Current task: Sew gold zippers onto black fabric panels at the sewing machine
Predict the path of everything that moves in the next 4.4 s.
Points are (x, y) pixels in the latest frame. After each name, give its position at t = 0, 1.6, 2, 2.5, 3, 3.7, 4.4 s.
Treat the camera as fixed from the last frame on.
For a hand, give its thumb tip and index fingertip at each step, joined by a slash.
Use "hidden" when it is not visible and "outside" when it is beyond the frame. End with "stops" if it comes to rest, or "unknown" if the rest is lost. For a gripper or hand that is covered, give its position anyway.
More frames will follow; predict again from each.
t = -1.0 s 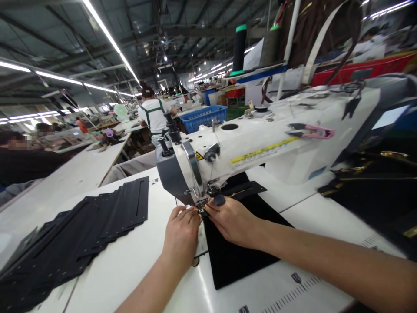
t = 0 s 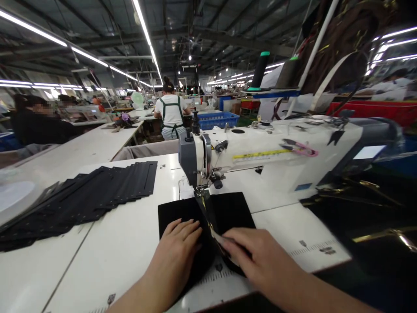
black fabric panel with gold zipper: (207, 228) (233, 220) (230, 232) (232, 230) (233, 229) (231, 235) (227, 227)
left hand: (199, 246)/(210, 237) (194, 235)/(201, 243) (196, 227)/(208, 220) (201, 224)/(207, 220) (201, 224)/(205, 213) (200, 223)/(208, 212) (198, 220)/(207, 208)
right hand: (227, 238)/(224, 253) (229, 191)/(227, 189) (239, 185)/(231, 182) (242, 179)/(239, 186) (224, 190)/(222, 191) (211, 210)/(206, 199) (211, 203)/(201, 197)

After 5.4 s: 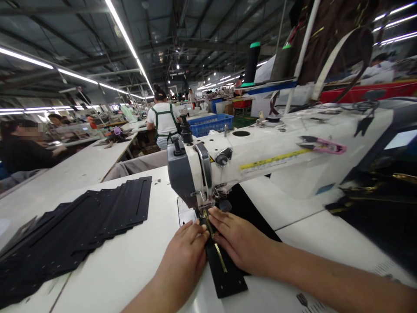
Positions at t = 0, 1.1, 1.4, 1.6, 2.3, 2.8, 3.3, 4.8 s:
black fabric panel with gold zipper: (238, 235) (232, 220) (231, 222) (232, 219) (228, 201) (235, 209) (235, 212) (228, 201)
left hand: (201, 243)/(214, 236) (204, 237)/(214, 229) (202, 237)/(216, 229) (201, 238)/(217, 230) (205, 232)/(202, 234) (203, 242)/(210, 239) (202, 240)/(210, 240) (203, 225)/(205, 224)
right hand: (218, 236)/(207, 220) (210, 214)/(211, 215) (210, 211)/(213, 213) (211, 206)/(214, 208) (213, 225)/(212, 230) (218, 239)/(210, 239) (223, 242)/(209, 232) (218, 218)/(208, 220)

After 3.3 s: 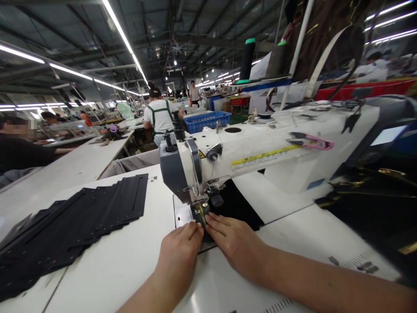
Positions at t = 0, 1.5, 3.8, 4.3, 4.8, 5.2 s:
black fabric panel with gold zipper: (228, 207) (222, 197) (215, 224) (244, 228) (239, 226) (235, 222)
left hand: (195, 234)/(203, 234) (197, 219)/(199, 219) (166, 221)/(175, 234) (239, 265)/(252, 254) (192, 229)/(197, 221) (194, 227)/(201, 224)
right hand: (215, 236)/(203, 226) (212, 213)/(202, 215) unknown

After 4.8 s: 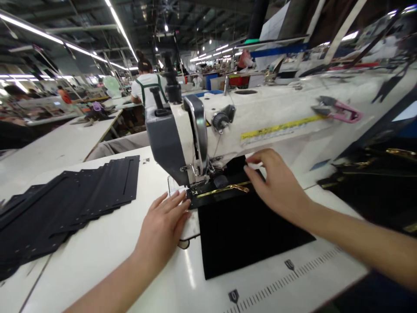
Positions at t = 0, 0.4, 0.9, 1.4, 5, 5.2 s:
black fabric panel with gold zipper: (240, 209) (236, 204) (236, 203) (231, 202) hidden hidden
black slotted zipper facing strip: hidden hidden hidden hidden (150, 283) (131, 285)
left hand: (188, 212)/(193, 204) (190, 210)/(198, 208) (193, 208)/(198, 205) (191, 200)/(195, 201) unknown

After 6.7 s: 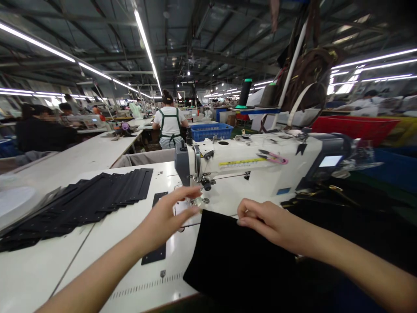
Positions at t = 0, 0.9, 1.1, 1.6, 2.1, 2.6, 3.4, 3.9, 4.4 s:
black fabric panel with gold zipper: (238, 259) (238, 253) (230, 240) (223, 232) (223, 233) (223, 235) (225, 235) (223, 224) (225, 225)
black slotted zipper facing strip: (157, 228) (157, 228) (157, 228) (157, 228) (160, 226) (162, 249) (200, 248) (189, 237) (193, 238)
left hand: (199, 210)/(202, 192) (219, 284)/(212, 225) (214, 265)/(202, 215) (208, 255)/(201, 215) (172, 267)/(172, 227) (154, 254)/(164, 232) (194, 221)/(199, 217) (188, 225)/(200, 215) unknown
right hand: (239, 219)/(242, 225) (236, 211)/(241, 212) (229, 197)/(232, 198) (207, 225)/(201, 208) (204, 229)/(195, 215) (204, 221)/(195, 215) (208, 228)/(197, 210) (207, 232)/(200, 207) (208, 230)/(203, 209)

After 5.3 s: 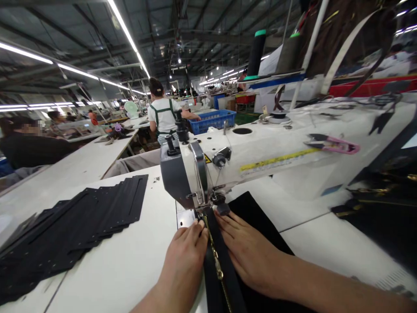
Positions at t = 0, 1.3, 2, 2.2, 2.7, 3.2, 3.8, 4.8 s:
black fabric panel with gold zipper: (249, 252) (243, 248) (251, 251) (251, 249) (255, 253) (245, 233) (238, 232) (240, 231)
black slotted zipper facing strip: (218, 265) (215, 262) (217, 264) (213, 265) (216, 261) (213, 242) (209, 241) (214, 241)
left hand: (201, 239)/(211, 232) (203, 241)/(209, 232) (199, 235)/(206, 232) (194, 242)/(206, 233) (200, 258)/(210, 247) (198, 240)/(206, 235) (201, 254)/(210, 236) (197, 261)/(210, 236)
right hand: (223, 250)/(203, 226) (226, 248)/(203, 226) (225, 248)/(203, 229) (230, 300)/(212, 284) outside (223, 278)/(207, 278) (210, 232)/(208, 231) (216, 216)/(214, 217)

